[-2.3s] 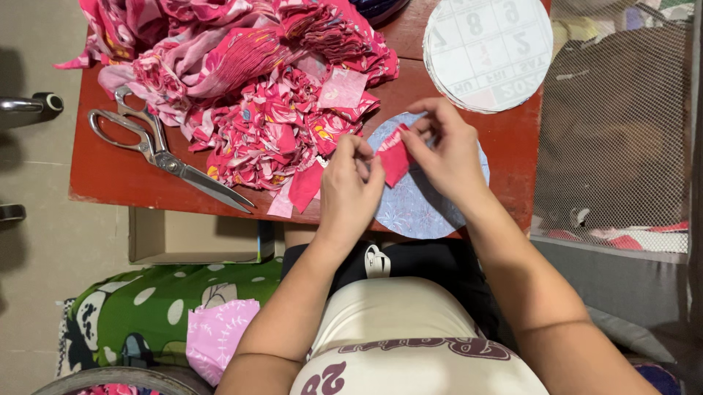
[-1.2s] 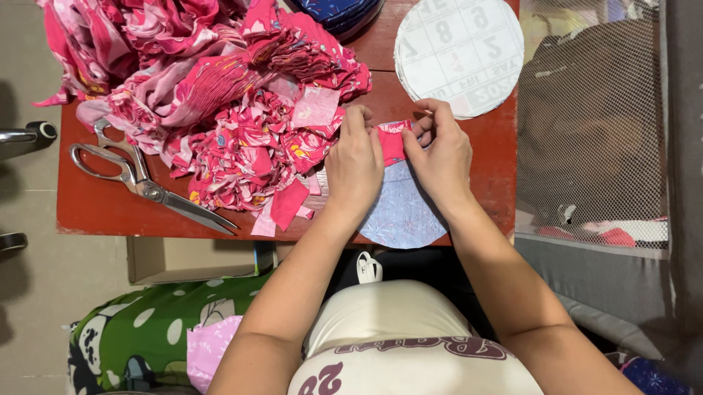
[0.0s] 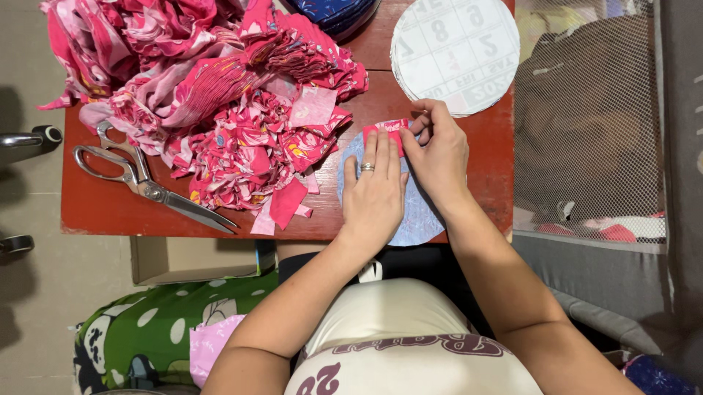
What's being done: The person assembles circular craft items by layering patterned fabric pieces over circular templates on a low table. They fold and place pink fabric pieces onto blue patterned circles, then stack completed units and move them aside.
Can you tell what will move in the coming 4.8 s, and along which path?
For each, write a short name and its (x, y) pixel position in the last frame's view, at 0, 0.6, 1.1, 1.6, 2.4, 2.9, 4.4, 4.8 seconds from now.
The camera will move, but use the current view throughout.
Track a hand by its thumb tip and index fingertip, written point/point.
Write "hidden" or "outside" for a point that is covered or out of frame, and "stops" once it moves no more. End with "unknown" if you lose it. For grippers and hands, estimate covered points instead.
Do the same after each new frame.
pink fabric square with white print: (388, 134) (382, 130) (385, 154) stops
layered pink fabric squares with yellow motif: (313, 108) (313, 108) (313, 108) (313, 107) (321, 104) (317, 107) (326, 113) (326, 114)
left hand: (405, 174)/(389, 139) (400, 180)/(387, 138) (340, 167)/(336, 153) (308, 153)/(313, 144) (310, 146)/(312, 112) (316, 148)/(319, 118) (322, 152)/(321, 117) (325, 162)/(312, 109)
right hand: (402, 129)/(415, 106) (406, 167)/(394, 129) (331, 127)/(330, 115) (322, 104)/(323, 101) (333, 111)/(330, 102) (335, 110)/(331, 101) (349, 128)/(338, 112) (337, 132)/(334, 111)

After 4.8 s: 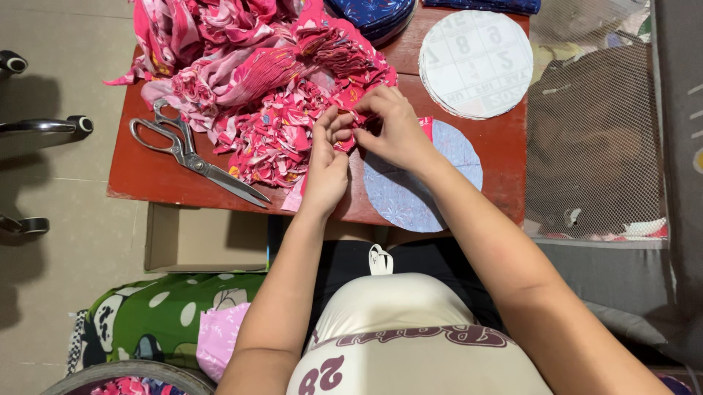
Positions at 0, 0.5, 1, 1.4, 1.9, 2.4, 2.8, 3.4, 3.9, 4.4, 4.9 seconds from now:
layered pink fabric squares with yellow motif: (351, 112) (358, 103) (400, 159) (419, 191) (418, 196) (411, 194) (415, 198) (421, 196) (424, 186) (425, 195) (431, 201)
left hand: (344, 159)/(337, 108) (350, 146)/(343, 110) (392, 164)/(406, 149) (395, 173)/(422, 174) (395, 182)/(419, 174) (401, 210)/(418, 173) (410, 195)/(422, 174) (415, 192)/(427, 173) (407, 176)/(424, 162) (401, 167)/(432, 170) (404, 170)/(435, 178)
right hand: (359, 130)/(359, 110) (374, 99)/(372, 93) (431, 165)/(439, 153) (437, 179)/(442, 176) (440, 194)/(441, 190) (433, 197)/(428, 186) (435, 197)/(430, 185) (441, 192)/(438, 181) (428, 199)/(446, 190) (448, 198)/(440, 181) (441, 192)/(433, 166)

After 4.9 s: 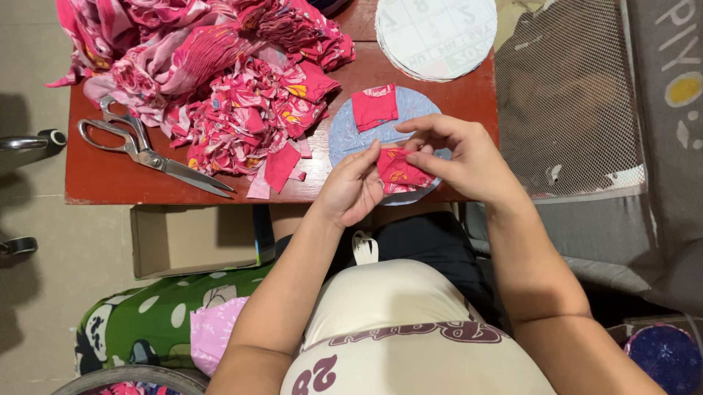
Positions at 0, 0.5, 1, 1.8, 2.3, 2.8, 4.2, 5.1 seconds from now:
layered pink fabric squares with yellow motif: (402, 169) (400, 175) (395, 159) (403, 155) (397, 155) (396, 155) (397, 164) (393, 159)
left hand: (373, 141)/(407, 146) (385, 156)/(406, 154) (382, 150)/(398, 135) (363, 137)/(391, 129) (396, 156)/(397, 139) (368, 139)/(392, 134) (388, 161)/(400, 146) (374, 147)/(394, 141)
right hand: (410, 158)/(399, 132) (403, 166)/(389, 134) (407, 174)/(427, 132) (441, 150)/(439, 134) (412, 168)/(416, 120) (437, 140)/(445, 128) (397, 154)/(396, 146) (402, 161)/(420, 133)

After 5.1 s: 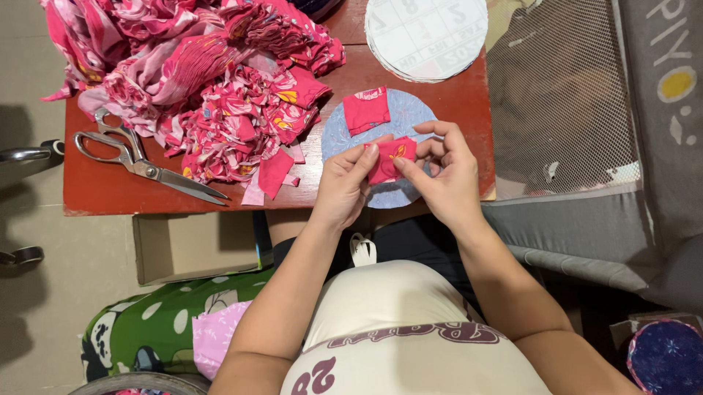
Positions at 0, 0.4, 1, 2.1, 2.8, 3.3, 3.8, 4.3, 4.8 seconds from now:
layered pink fabric squares with yellow motif: (390, 159) (389, 159) (399, 161) (407, 122) (407, 104) stops
left hand: (371, 147)/(391, 141) (375, 154)/(388, 139) (393, 167)/(395, 137) (385, 130)/(388, 123) (383, 118)/(390, 108) (388, 121)/(392, 109) (388, 123)/(392, 110) (404, 157)/(406, 117) (407, 165)/(407, 120)
right hand: (399, 161)/(416, 133) (403, 157)/(422, 129) (407, 160)/(416, 148) (413, 141)/(413, 122) (412, 131)/(410, 114) (413, 134)/(411, 115) stops

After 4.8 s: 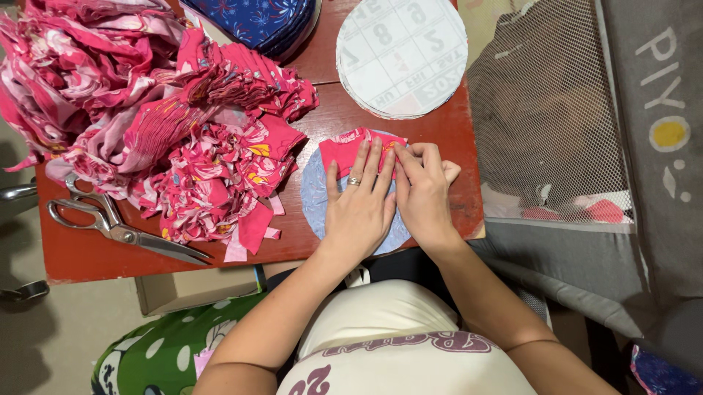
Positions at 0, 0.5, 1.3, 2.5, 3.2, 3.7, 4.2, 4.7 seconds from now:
pink floral fabric square: hidden hidden (279, 134) (287, 129) (286, 132) (285, 130) (291, 132) (289, 118)
left hand: (394, 195)/(390, 150) (383, 196)/(377, 151) (376, 183)/(373, 141) (285, 159)/(288, 136) (291, 154)/(285, 123) (296, 155)/(290, 123) (298, 155)/(294, 123) (291, 149)/(286, 119)
right hand: (397, 166)/(395, 145) (384, 196)/(393, 154) (363, 194)/(387, 144) (298, 122)/(300, 117) (295, 122)/(297, 120) (292, 123)/(294, 123) (295, 124)/(298, 129) (300, 99)/(302, 107)

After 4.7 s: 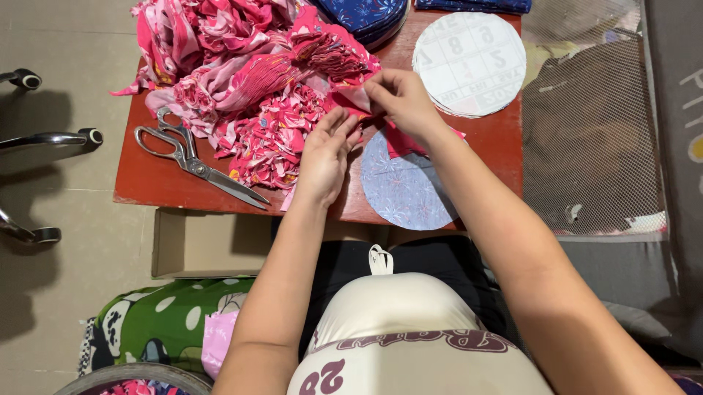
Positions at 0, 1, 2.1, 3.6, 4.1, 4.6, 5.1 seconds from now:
pink floral fabric square: (351, 101) (395, 175) (379, 158) (375, 153) (374, 148) (369, 148) (369, 148)
left hand: (345, 130)/(342, 107) (389, 169)/(392, 158) (364, 162)/(355, 170) (393, 187)/(383, 160) (399, 187)/(385, 151) (406, 185)/(396, 144) (398, 193)/(382, 151)
right hand: (367, 86)/(365, 94) (403, 169)/(405, 156) (384, 142)/(394, 113) (383, 141)/(392, 112) (420, 125)/(421, 110) (423, 174)/(413, 147) (385, 142)/(393, 135)

